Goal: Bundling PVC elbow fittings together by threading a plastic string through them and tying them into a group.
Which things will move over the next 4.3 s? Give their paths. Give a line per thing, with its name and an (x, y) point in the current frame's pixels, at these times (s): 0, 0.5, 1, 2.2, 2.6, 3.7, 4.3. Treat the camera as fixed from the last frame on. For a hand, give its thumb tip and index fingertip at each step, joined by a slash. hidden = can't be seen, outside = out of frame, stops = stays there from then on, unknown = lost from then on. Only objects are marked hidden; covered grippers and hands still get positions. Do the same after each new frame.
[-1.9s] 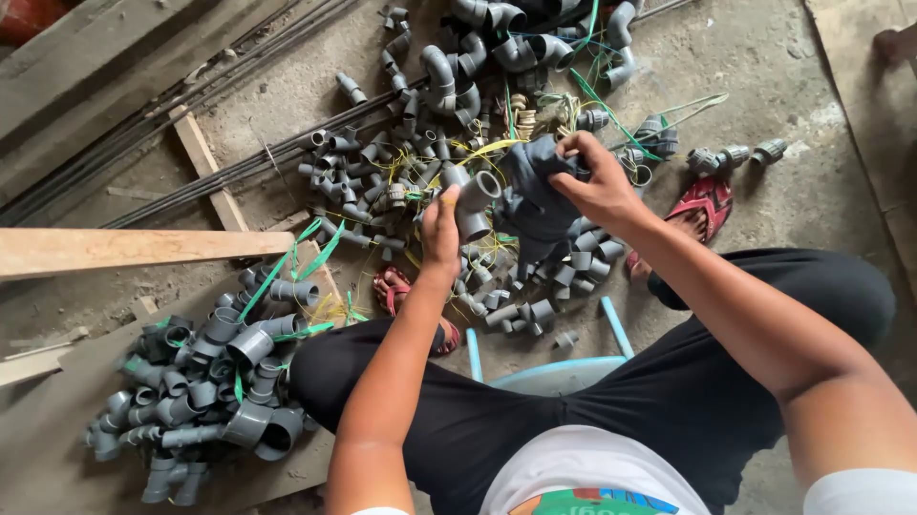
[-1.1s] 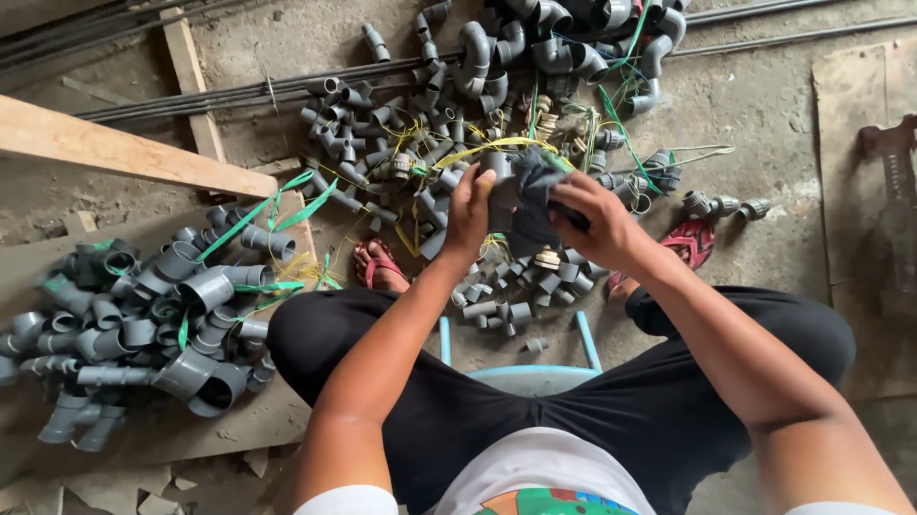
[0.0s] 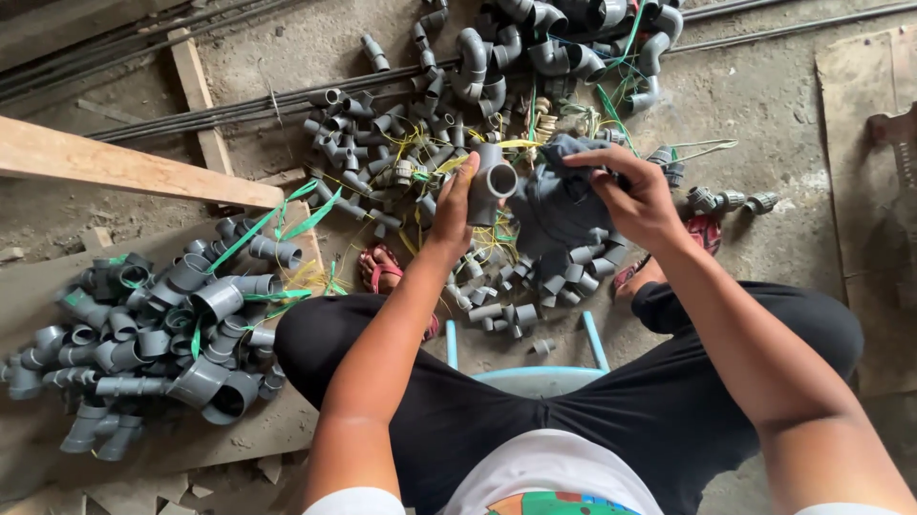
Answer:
gray PVC tee fitting: (490, 183) (501, 192) (505, 203) stops
dark blue-gray cloth rag: (559, 200) (558, 194) (541, 232) (551, 217) (545, 229) (546, 230) (554, 243)
left hand: (471, 151)/(494, 170) (473, 163)/(495, 176) (498, 176)/(503, 193) (509, 170)/(521, 185) (510, 184)/(499, 179) (504, 171)/(505, 187) (492, 174)/(499, 185)
right hand: (595, 174)/(570, 160) (575, 189)/(571, 153) (544, 216)/(534, 207) (546, 225)/(543, 187) (541, 221)/(540, 203) (549, 230)/(527, 204) (554, 231)/(552, 198)

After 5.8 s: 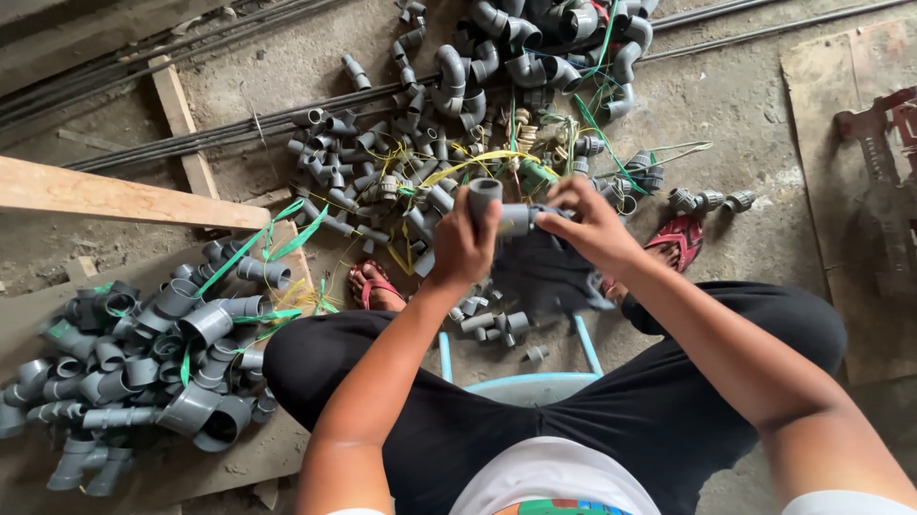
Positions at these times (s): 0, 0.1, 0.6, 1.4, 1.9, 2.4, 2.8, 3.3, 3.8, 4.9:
gray PVC tee fitting: (496, 212) (494, 210) (488, 209) (483, 197) (490, 199) (455, 186) (449, 201) (449, 226) (469, 201) (485, 217)
dark blue-gray cloth rag: (545, 267) (544, 243) (532, 231) (527, 244) (544, 215) (584, 183) (603, 167) (568, 180) (552, 198) (567, 250)
left hand: (501, 206)/(478, 188) (487, 193)/(485, 195) (486, 182)/(485, 200) (499, 204)/(475, 190) (506, 205)/(478, 186) (460, 179)/(450, 172) (431, 163)/(461, 173) (430, 204)/(474, 204) (458, 173)/(471, 190) (480, 189)/(489, 214)
right hand: (537, 221)/(547, 200) (530, 216)/(540, 200) (531, 230)/(531, 196) (536, 208)/(541, 226) (550, 191)/(537, 203) (602, 165)/(581, 175) (632, 145)/(587, 161) (572, 202)/(591, 175) (558, 208)/(557, 160) (557, 229)/(539, 212)

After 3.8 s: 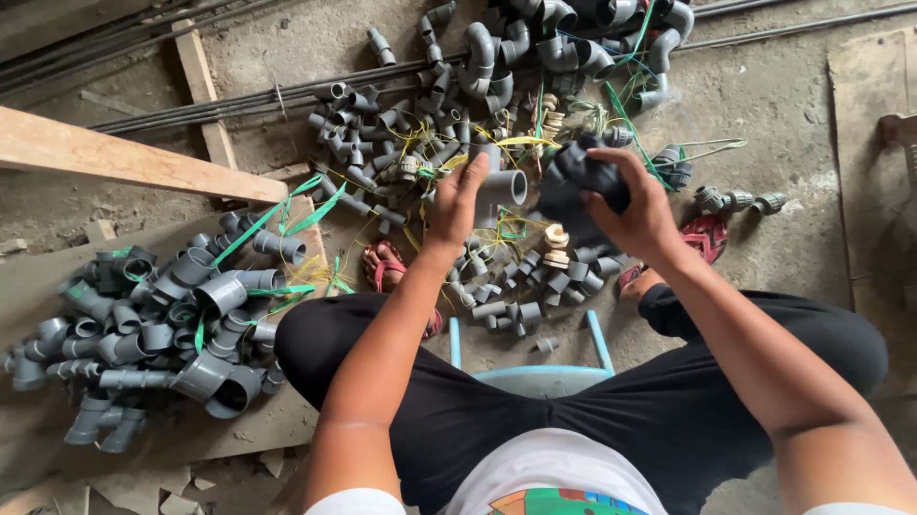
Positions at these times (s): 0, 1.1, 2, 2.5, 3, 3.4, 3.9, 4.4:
gray PVC tee fitting: (494, 186) (511, 204) (513, 202) (517, 204) (512, 204) (515, 204) (519, 197) (500, 206)
dark blue-gray cloth rag: (582, 189) (592, 243) (566, 243) (559, 242) (618, 169) (560, 236) (570, 252) (606, 190)
left hand: (485, 157)/(496, 175) (508, 175)/(514, 201) (513, 178)/(505, 192) (511, 178)/(507, 200) (511, 174)/(513, 196) (518, 187)/(507, 195) (531, 202)/(507, 180) (494, 171)/(503, 184)
right hand: (587, 200)/(590, 149) (584, 221)/(566, 202) (553, 215)/(546, 194) (548, 208)/(556, 201) (558, 212)/(545, 195) (554, 226)/(553, 205) (574, 195)/(568, 195) (630, 165)/(622, 129)

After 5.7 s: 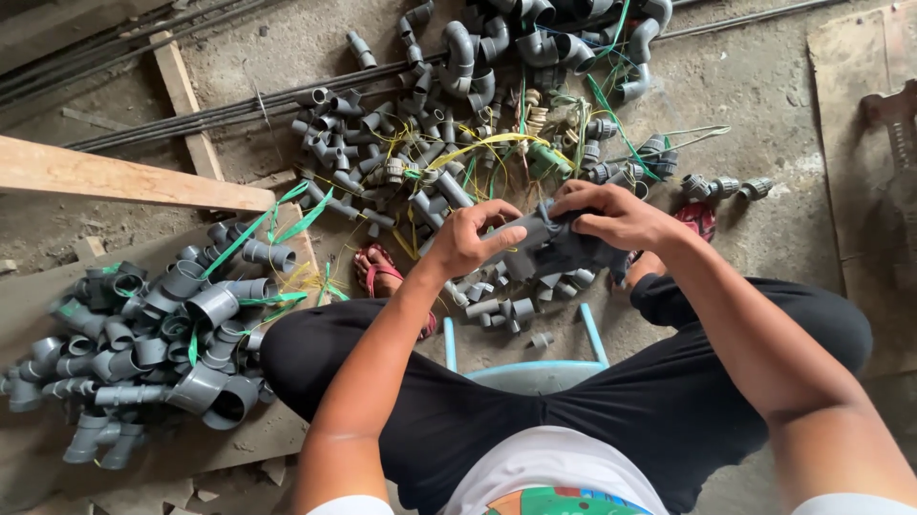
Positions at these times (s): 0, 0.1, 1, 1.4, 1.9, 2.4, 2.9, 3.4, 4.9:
gray PVC tee fitting: (519, 242) (518, 244) (506, 187) (508, 190) (523, 191) (525, 184) (513, 192) (473, 180) (471, 207)
dark blue-gray cloth rag: (576, 246) (578, 251) (562, 173) (559, 169) (671, 175) (599, 167) (585, 228) (587, 183) (572, 194)
left hand: (525, 231)/(523, 223) (523, 232)/(522, 225) (507, 192)/(488, 194) (505, 194)/(489, 185) (502, 222)/(517, 192) (509, 216)/(508, 175) (488, 195)/(492, 182) (432, 164)/(455, 187) (441, 173)/(454, 191)
right hand: (577, 226)/(550, 219) (575, 230)/(547, 223) (578, 176)/(567, 142) (571, 188)/(560, 152) (595, 182)/(580, 152) (595, 176)/(589, 145) (569, 177)/(560, 188) (607, 140)/(598, 118) (569, 171)/(577, 140)

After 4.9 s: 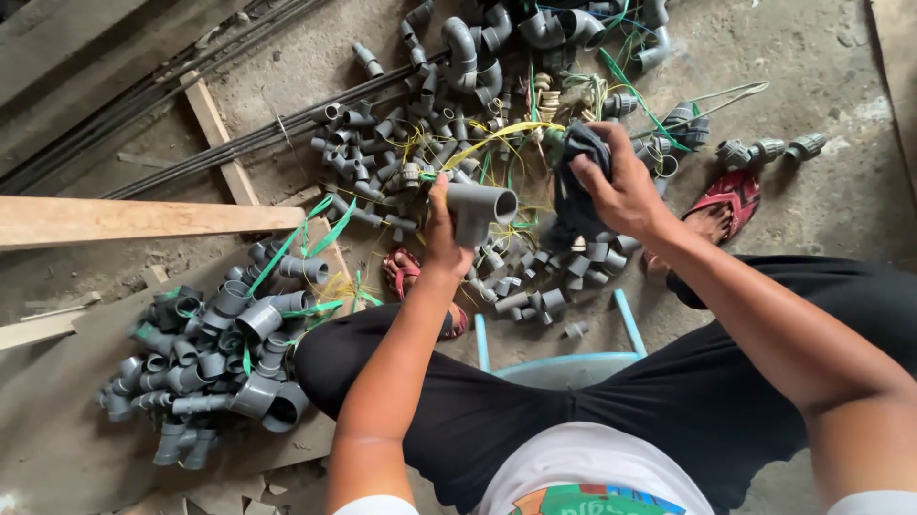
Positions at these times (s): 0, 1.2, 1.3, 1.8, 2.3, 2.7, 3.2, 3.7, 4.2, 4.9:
gray PVC tee fitting: (477, 207) (491, 206) (492, 207) (499, 209) (490, 205) (491, 206) (509, 206) (525, 206) (509, 196) (523, 204)
dark blue-gray cloth rag: (579, 183) (562, 212) (561, 214) (544, 238) (576, 180) (529, 228) (557, 243) (585, 243) (538, 155) (578, 237)
left hand: (443, 178)/(460, 193) (457, 179)/(477, 194) (451, 179)/(465, 183) (463, 179)/(479, 188) (460, 180)/(474, 195) (462, 179)/(477, 194) (481, 185)/(481, 213) (522, 223)/(509, 188) (480, 179)/(487, 196) (521, 214)/(504, 190)
right hand: (573, 160)/(578, 127) (537, 215)/(528, 196) (536, 216)/(525, 203) (541, 203)/(540, 183) (537, 217)/(517, 198) (538, 212)/(519, 198) (541, 208)/(542, 189) (568, 201)/(569, 196) (557, 195)/(555, 174) (570, 197)/(576, 176)

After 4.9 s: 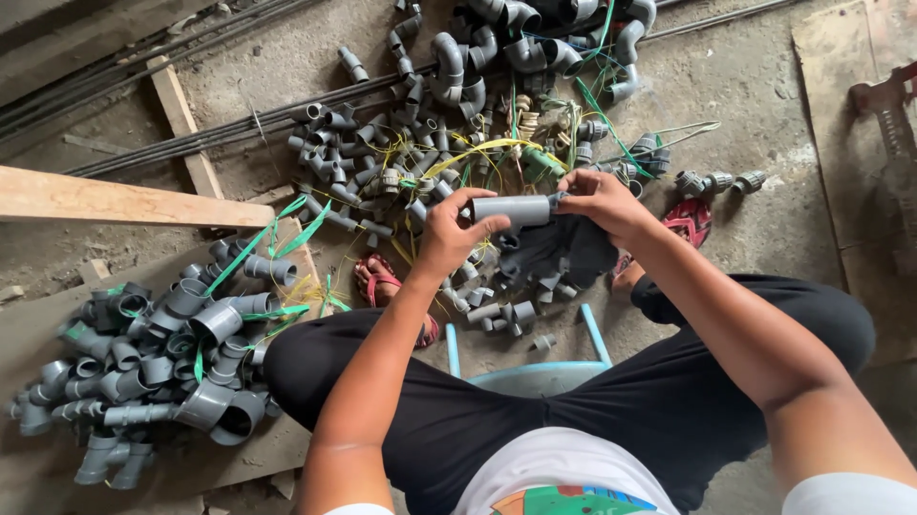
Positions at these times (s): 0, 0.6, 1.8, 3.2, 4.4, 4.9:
gray PVC tee fitting: (512, 212) (494, 208) (520, 225) (477, 184) (491, 217) (514, 185)
dark blue-gray cloth rag: (559, 248) (549, 208) (585, 257) (586, 197) (563, 232) (559, 244)
left hand: (510, 221)/(493, 197) (474, 184)/(477, 214) (520, 242)/(507, 214) (458, 193)/(453, 180) (481, 191)/(479, 188) (515, 222)/(503, 199)
right hand: (554, 209)/(559, 190) (547, 211)/(541, 189) (563, 207)/(559, 220) (591, 175)/(586, 164) (541, 214)/(532, 159) (527, 203)/(537, 197)

